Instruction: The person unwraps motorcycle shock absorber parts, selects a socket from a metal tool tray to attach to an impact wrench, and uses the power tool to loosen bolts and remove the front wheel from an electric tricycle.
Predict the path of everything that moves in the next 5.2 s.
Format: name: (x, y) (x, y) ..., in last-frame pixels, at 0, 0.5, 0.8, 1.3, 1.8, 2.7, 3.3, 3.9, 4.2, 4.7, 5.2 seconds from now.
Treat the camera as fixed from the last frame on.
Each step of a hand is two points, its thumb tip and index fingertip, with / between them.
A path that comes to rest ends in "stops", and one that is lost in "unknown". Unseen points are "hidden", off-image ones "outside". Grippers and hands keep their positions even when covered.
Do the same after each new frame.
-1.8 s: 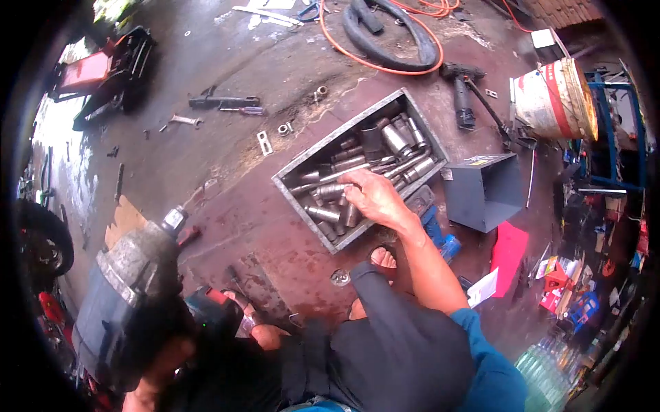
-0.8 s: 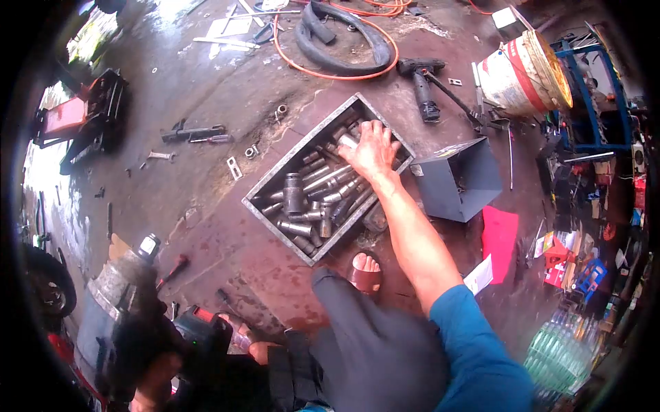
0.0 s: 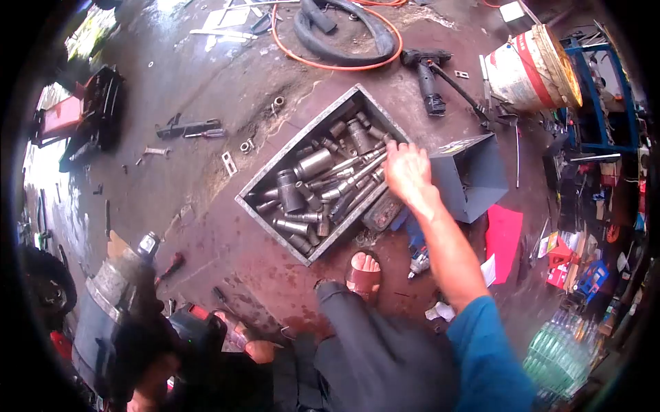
grey cordless impact wrench: (119, 311) (120, 310) (120, 307) (182, 270) (194, 267) (210, 275) (127, 304) hidden hidden hidden hidden
long steel socket with extension: hidden hidden hidden hidden hidden (335, 207) (320, 122) hidden hidden hidden hidden
left hand: (173, 360)/(149, 312) (174, 349)/(160, 317) (166, 335)/(159, 313) (195, 289)/(190, 267) (199, 274)/(190, 254) (214, 287)/(206, 262) (156, 341)/(145, 284) unknown
right hand: (388, 161)/(389, 145) (364, 150)/(366, 131) (401, 160)/(405, 146) (372, 165)/(356, 153) (355, 128)/(358, 116) (334, 213)/(338, 198) (346, 56)/(317, 68) unknown

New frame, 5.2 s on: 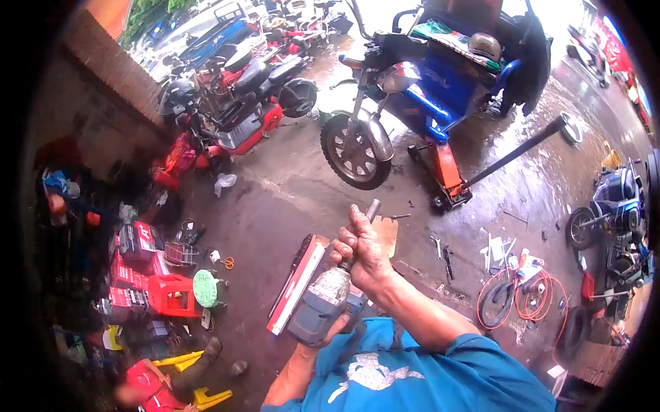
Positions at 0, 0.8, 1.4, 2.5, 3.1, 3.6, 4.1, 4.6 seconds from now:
grey cordless impact wrench: (321, 307) (246, 238) (230, 233) (322, 164) (381, 128) (387, 124) (391, 128) (392, 122)
long steel socket with extension: (360, 232) (272, 175) (248, 172) (336, 114) (372, 100) stops
left hand: (345, 317)/(332, 288) (261, 251)/(260, 230) (244, 242)/(242, 225) (339, 168)/(334, 157) (385, 130)/(375, 123) (388, 127)/(376, 120) (387, 131)/(378, 124) (388, 123)/(380, 119)
right hand: (355, 204)/(352, 224) (268, 160)/(266, 175) (244, 158)/(244, 173) (330, 101)/(328, 111) (373, 96)/(367, 101) (371, 87)/(366, 91) stops

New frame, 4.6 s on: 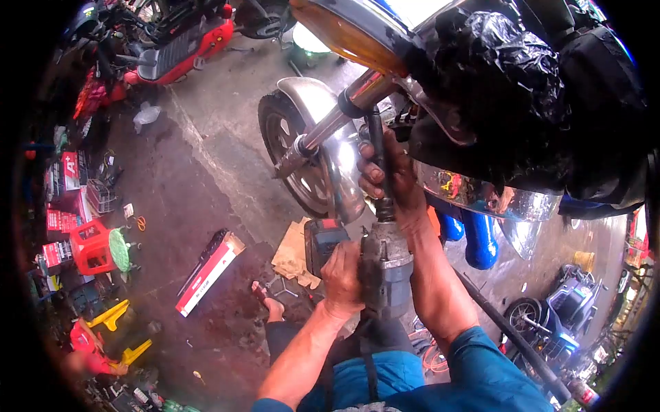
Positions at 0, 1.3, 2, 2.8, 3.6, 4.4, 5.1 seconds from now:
grey cordless impact wrench: (385, 270) (374, 298) (299, 356) (290, 359) (291, 363) (278, 378) (144, 393)
long steel socket with extension: (378, 160) (372, 189) (280, 248) (279, 256) (284, 262) (269, 269) (180, 202)
left hand: (373, 260)/(361, 239) (372, 282)/(359, 264) (306, 338)/(297, 321) (297, 350)/(296, 337) (299, 348)/(293, 339) (303, 375)/(287, 350) outside/(172, 364)
right hand: (396, 134)/(373, 130) (388, 120)/(364, 117) (390, 120)/(362, 128) (389, 115)/(362, 127) (389, 111)/(359, 129) (623, 302)/(624, 285) unknown

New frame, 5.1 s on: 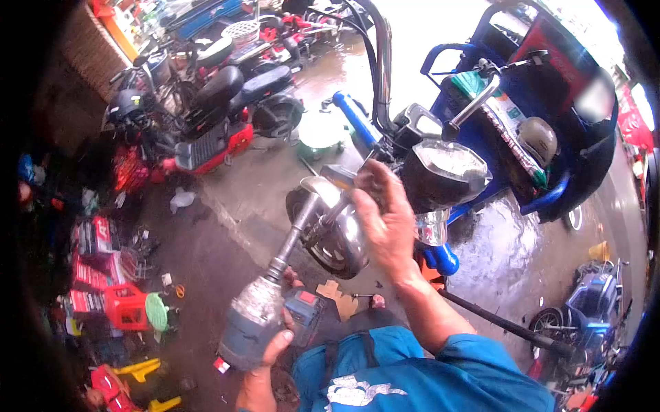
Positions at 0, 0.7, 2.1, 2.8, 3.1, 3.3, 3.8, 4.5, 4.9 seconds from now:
grey cordless impact wrench: (253, 322) (210, 146) (290, 95) (286, 117) (297, 94) (296, 101) (294, 101) (291, 96) (265, 95)
long steel socket with extension: (295, 233) (286, 134) (349, 124) (360, 150) (356, 132) (360, 143) (359, 143) (355, 134) (324, 120)
tricycle front wheel and steering fork: (328, 232) (318, 223) (313, 198) stops
left hand: (285, 333)/(276, 301) (205, 174)/(232, 162) (268, 112)/(293, 122) (289, 127)/(300, 126) (274, 114)/(293, 121) (278, 122)/(294, 124) (277, 120)/(296, 120) (268, 118)/(292, 120) (250, 115)/(280, 115)
right hand: (358, 194)/(368, 168) (384, 160)/(400, 154) (390, 166)/(395, 160) stops

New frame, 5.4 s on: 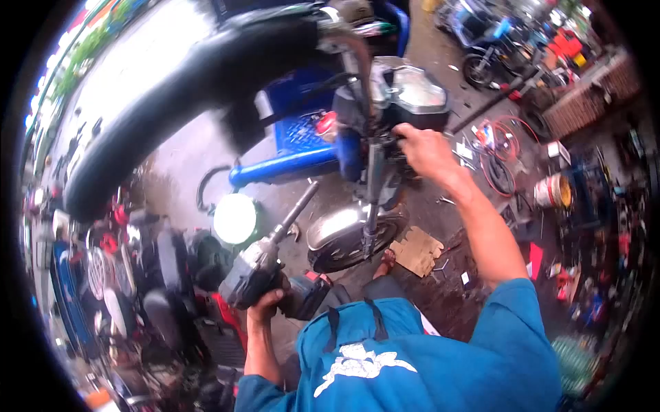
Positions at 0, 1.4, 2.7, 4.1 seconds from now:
grey cordless impact wrench: (254, 274) (234, 301) (374, 358) (417, 347)
long steel socket with extension: (296, 209) (260, 235) (413, 310) (453, 302)
left hand: (282, 296)/(281, 265) (252, 317)/(257, 294) (372, 367)/(370, 368) (423, 358)/(417, 348)
right hand: (405, 141)/(401, 129) (426, 288)/(426, 286) (430, 384)/(428, 384) (438, 359)/(438, 352)

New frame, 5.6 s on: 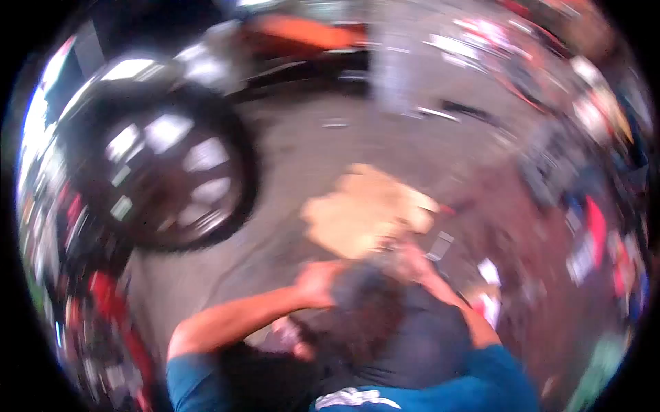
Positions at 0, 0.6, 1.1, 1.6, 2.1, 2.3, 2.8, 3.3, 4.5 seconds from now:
grey cordless impact wrench: (366, 294) (397, 296) (399, 296) (358, 309) stops
long steel socket with extension: hidden hidden (413, 234) (405, 245) stops
tricycle front wheel and steering fork: (160, 170) (160, 170) (160, 170) (160, 170) (157, 187) (147, 196) (147, 197) (165, 184) (226, 156)
grey metal tray of sockets: (552, 165) (552, 165) (552, 165) (552, 165) (552, 165) (552, 165) (552, 165) (552, 165) (541, 176)
left hand: (348, 299)/(355, 270) (380, 302)/(383, 281) (383, 303)/(388, 284) (175, 250)/(161, 247) (143, 239)/(137, 233) (139, 241)/(135, 232) (141, 240)/(134, 234) (188, 248)/(174, 237) (311, 213)/(314, 199)
right hand: (402, 239)/(384, 245) (417, 240)/(412, 247) (414, 248)/(422, 248) (244, 136)/(251, 102) (199, 232)/(208, 175) (190, 269)/(194, 212) (211, 245)/(216, 194) (220, 221)/(245, 161) (521, 209)/(531, 199)

